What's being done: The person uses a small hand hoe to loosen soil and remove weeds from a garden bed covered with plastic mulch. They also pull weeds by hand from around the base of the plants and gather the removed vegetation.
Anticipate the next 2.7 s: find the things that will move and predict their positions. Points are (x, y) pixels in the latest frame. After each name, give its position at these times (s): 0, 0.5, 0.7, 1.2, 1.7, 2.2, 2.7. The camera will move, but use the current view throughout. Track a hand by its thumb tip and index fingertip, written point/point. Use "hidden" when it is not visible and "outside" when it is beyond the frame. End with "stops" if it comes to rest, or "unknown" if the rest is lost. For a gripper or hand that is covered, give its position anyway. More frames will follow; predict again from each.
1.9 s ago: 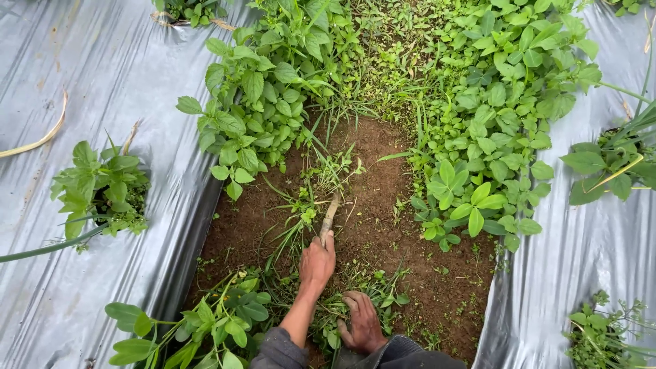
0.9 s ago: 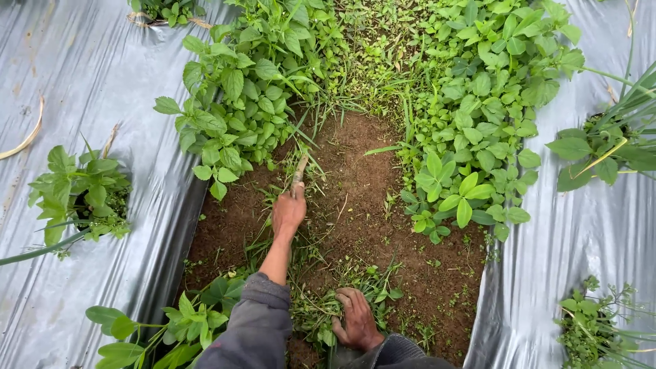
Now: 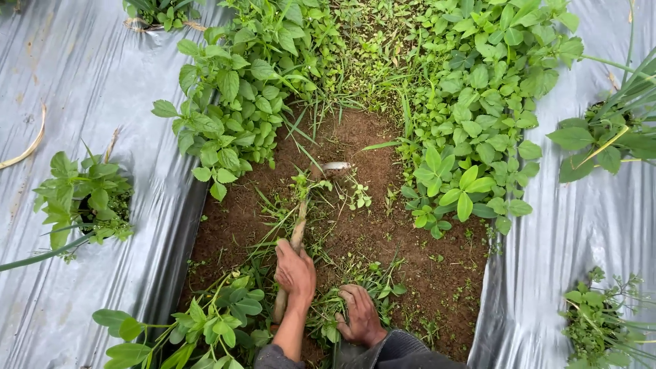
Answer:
small hand hoe with wooden handle: (297, 236) (289, 213) (285, 177) (274, 249) (239, 271) (252, 279) (261, 283)
loose pile of cut grass and weeds: (292, 220) (304, 253) (304, 253) (304, 269) (312, 288) (312, 294) (288, 286)
left hand: (296, 248)/(292, 251) (280, 227)/(282, 235) (284, 191)/(283, 187) (268, 242)/(269, 242) (246, 264)/(242, 262) (252, 271)/(254, 273) (264, 291)/(262, 275)
right hand: (336, 313)/(339, 293) (336, 314)/(338, 295) (337, 314)/(339, 295) (338, 313)/(339, 292) (336, 311)/(339, 294) (337, 309)/(342, 288) (330, 276)/(327, 241)

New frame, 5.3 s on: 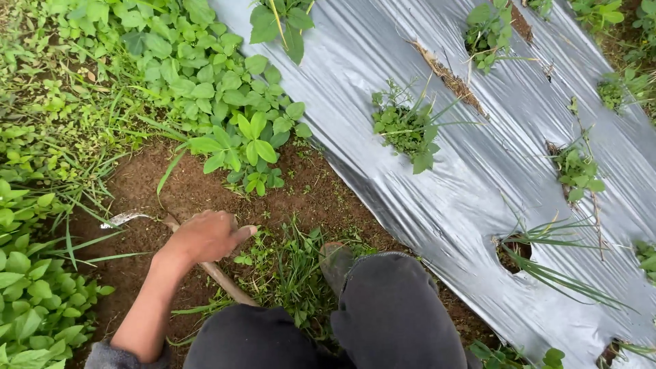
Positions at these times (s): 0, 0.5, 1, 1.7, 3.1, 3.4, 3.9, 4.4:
handful of small leafy weeds: (407, 127) (407, 127) (407, 127) (406, 132) (390, 125) (396, 124) stops
left hand: (250, 229)/(235, 243) (326, 160)/(310, 165) (335, 153)/(323, 152) (318, 187)/(313, 189) (305, 179)/(300, 186) (305, 181)/(300, 186) (304, 178)/(299, 184) (303, 181)/(299, 180)

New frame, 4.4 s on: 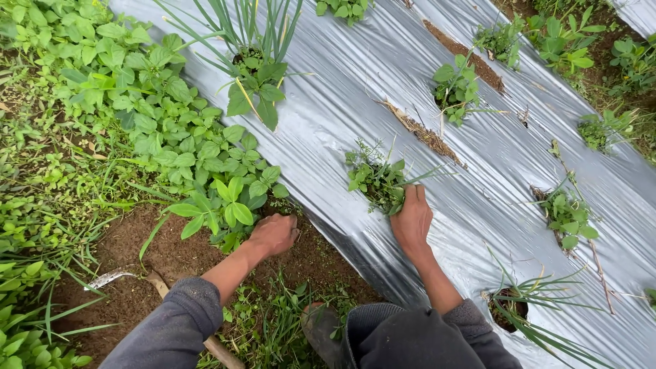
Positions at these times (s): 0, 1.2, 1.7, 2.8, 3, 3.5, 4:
handful of small leafy weeds: (378, 180) (372, 180) (371, 181) (369, 184) (368, 180) (371, 196) (386, 202)
right hand: (398, 198)/(401, 195) (369, 202)/(375, 201) (376, 199)/(368, 192) (364, 207)/(376, 175) (366, 197)/(375, 168) (373, 196)/(374, 197) (393, 212)/(406, 191)

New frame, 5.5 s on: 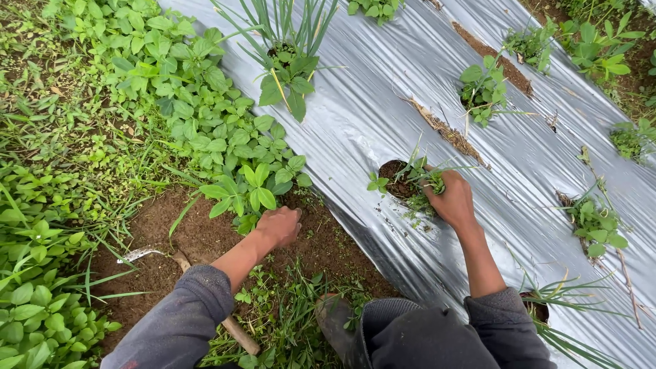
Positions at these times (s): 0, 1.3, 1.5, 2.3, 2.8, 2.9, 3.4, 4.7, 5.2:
handful of small leafy weeds: (422, 187) (448, 203) (420, 199) (431, 205) (381, 185) (389, 187) (432, 179) (411, 169) (408, 172)
left hand: (296, 230)/(295, 221) (290, 229)/(289, 221) (287, 231)/(286, 224) (288, 229)/(283, 230) (286, 229)/(282, 226) (286, 230)/(283, 225) (284, 231)/(278, 231) (278, 225)/(273, 229) (280, 226)/(280, 224)
right hand: (421, 184)/(428, 175) (441, 184)/(451, 184) (413, 202)/(422, 195) (423, 194)/(425, 193) (386, 193)/(385, 191) (390, 194)/(390, 193) (430, 176)/(433, 178) (418, 171)/(418, 164) (416, 172)/(420, 170)

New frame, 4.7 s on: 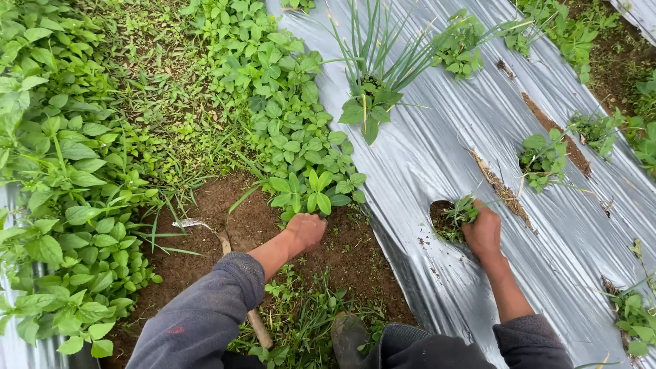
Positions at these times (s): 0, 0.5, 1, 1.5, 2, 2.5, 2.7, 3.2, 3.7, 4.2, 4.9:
small hand hoe with wooden handle: (230, 261) (230, 261) (230, 261) (230, 261) (230, 261) (230, 261) (230, 261) (230, 261) (230, 261) (248, 273) (272, 278)
handful of small leafy weeds: (459, 215) (453, 219) (533, 251) (322, 325) (316, 316) stops
left hand: (318, 233)/(312, 236) (321, 234)/(321, 233) (309, 232)/(308, 235) (311, 230)/(306, 236) (307, 234)/(304, 240) (306, 233)/(303, 237) (307, 232)/(304, 237) (266, 249)/(250, 266) (259, 294)/(247, 304) (257, 291)/(247, 283) (274, 287)/(259, 291)
right hand: (466, 219)/(468, 213) (460, 220)/(466, 219) (530, 232)/(532, 238) (334, 339)/(327, 307) (432, 229)/(438, 219) (437, 224)/(439, 224) (446, 229)/(444, 230) (330, 320)/(328, 319) (306, 288)/(308, 274) (317, 218)/(309, 198) (338, 197)/(329, 182)

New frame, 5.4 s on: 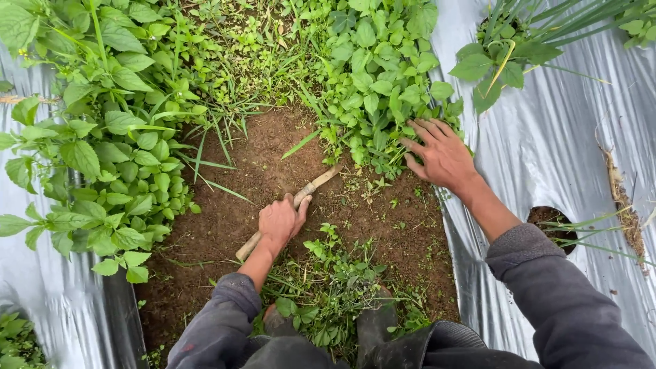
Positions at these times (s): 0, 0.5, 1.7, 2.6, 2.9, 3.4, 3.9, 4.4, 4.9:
small hand hoe with wooden handle: (304, 194) (315, 200) (319, 185) (308, 210) (309, 169) (300, 151) (298, 129) (291, 112) (269, 111)
tuft of long grass: (314, 121) (312, 139) (313, 154) (300, 151) (298, 136) (295, 131) (285, 122) (269, 104) (249, 99)
left hand: (309, 205)/(292, 214) (317, 210)/(303, 221) (325, 197)/(314, 208) (315, 217)/(304, 231) (319, 185)/(308, 199) (306, 166)/(295, 179) (298, 144)/(293, 159) (297, 133)/(291, 152) (278, 123)/(276, 147)

